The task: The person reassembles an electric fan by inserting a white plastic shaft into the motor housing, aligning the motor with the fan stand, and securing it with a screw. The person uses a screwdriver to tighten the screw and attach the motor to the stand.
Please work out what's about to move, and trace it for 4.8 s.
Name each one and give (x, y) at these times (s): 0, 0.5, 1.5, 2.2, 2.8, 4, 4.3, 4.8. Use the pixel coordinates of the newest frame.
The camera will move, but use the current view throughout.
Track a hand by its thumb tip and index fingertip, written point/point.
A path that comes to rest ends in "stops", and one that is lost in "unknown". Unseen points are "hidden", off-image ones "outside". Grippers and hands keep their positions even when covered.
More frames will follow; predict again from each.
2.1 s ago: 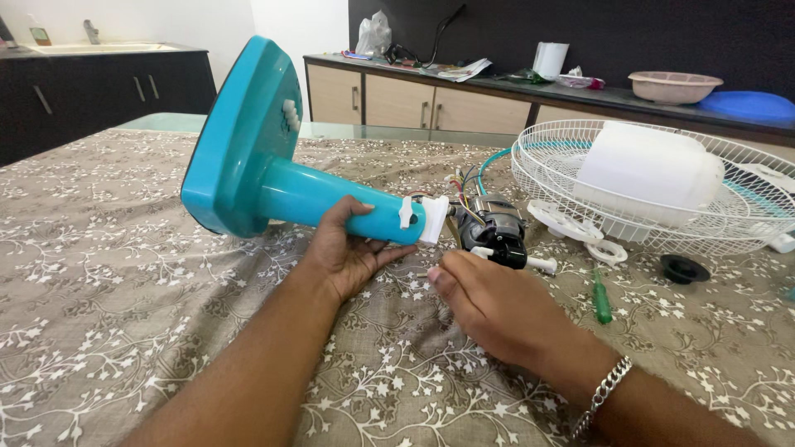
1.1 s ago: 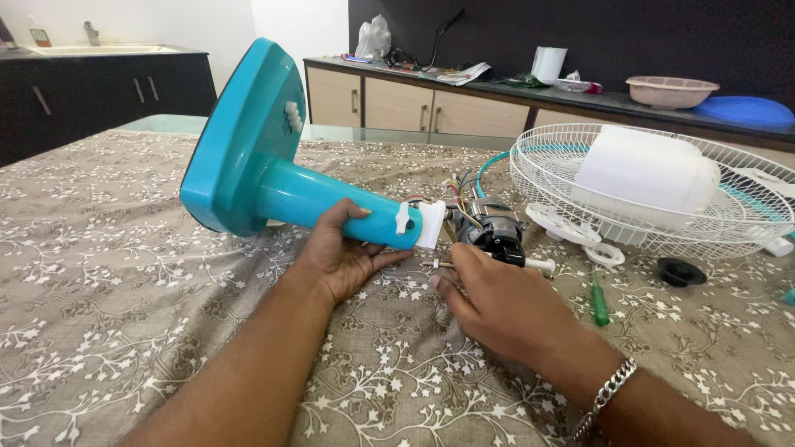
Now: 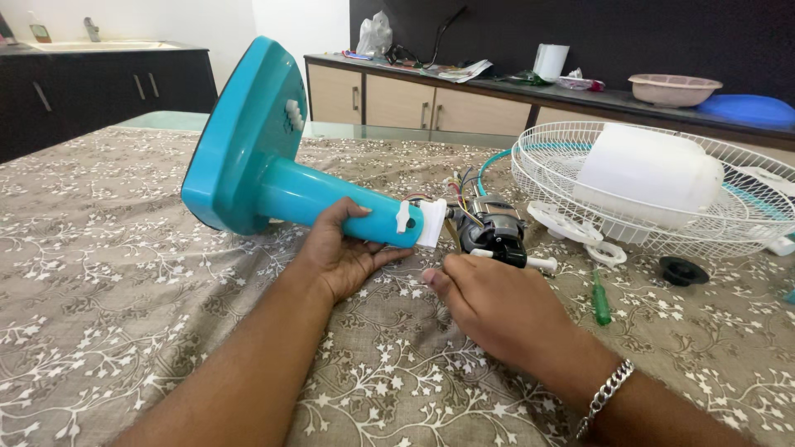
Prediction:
long metal bolt: hidden (437, 282) (454, 280) (460, 280) (456, 277) (442, 235) (465, 152) (403, 175)
small metal nut: hidden hidden (441, 284) (443, 283) (444, 282) (434, 305) stops
right hand: (430, 281)/(464, 290) (426, 291)/(460, 291) (430, 295)/(471, 286) (437, 297)/(481, 295) (434, 297)/(476, 291) (456, 239)/(457, 255) (462, 158)/(456, 153) (404, 162)/(402, 165)

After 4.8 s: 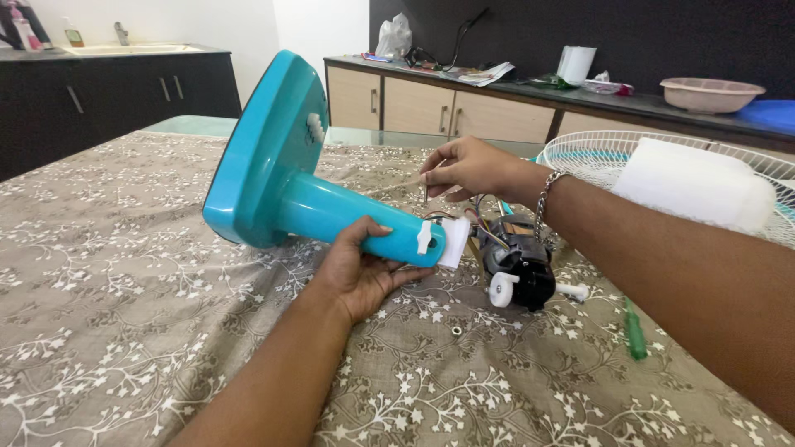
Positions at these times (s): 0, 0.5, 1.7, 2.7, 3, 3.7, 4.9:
left hand: (384, 225)/(405, 229) (382, 226)/(403, 230) (382, 226)/(403, 224) (402, 215)/(415, 218) (413, 221)/(413, 218) (412, 227)/(412, 227) (408, 230)/(414, 230)
right hand: (427, 178)/(425, 180) (420, 216)/(428, 224) (414, 215)/(430, 238) (427, 210)/(428, 230) (426, 208)/(427, 222) (461, 278)/(452, 264) (462, 357)/(449, 341)

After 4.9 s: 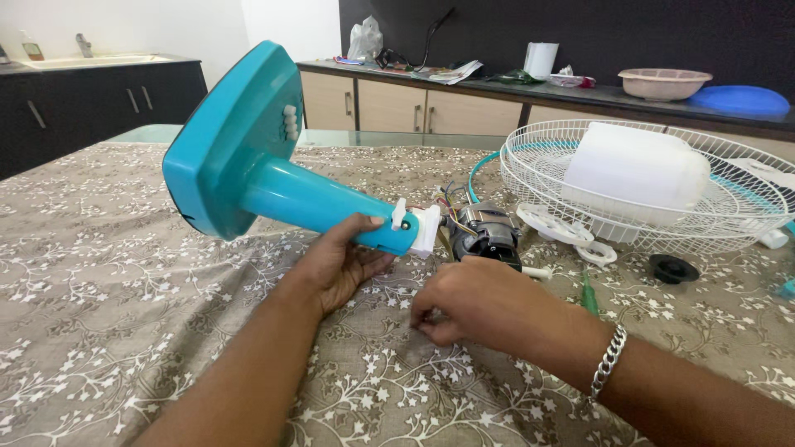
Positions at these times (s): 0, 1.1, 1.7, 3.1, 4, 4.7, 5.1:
right hand: (432, 336)/(420, 324) (409, 234)/(406, 218) (407, 233)/(405, 218) (408, 233)/(410, 221) stops

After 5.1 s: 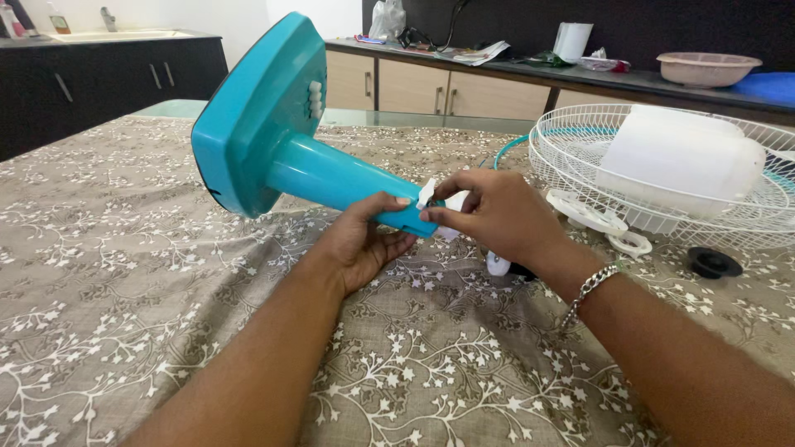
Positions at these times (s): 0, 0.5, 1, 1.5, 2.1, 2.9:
right hand: (435, 218)/(443, 203) (430, 222)/(438, 197) (437, 210)/(438, 193) (431, 207)/(440, 195) (427, 215)/(445, 196) (440, 205)/(436, 188)

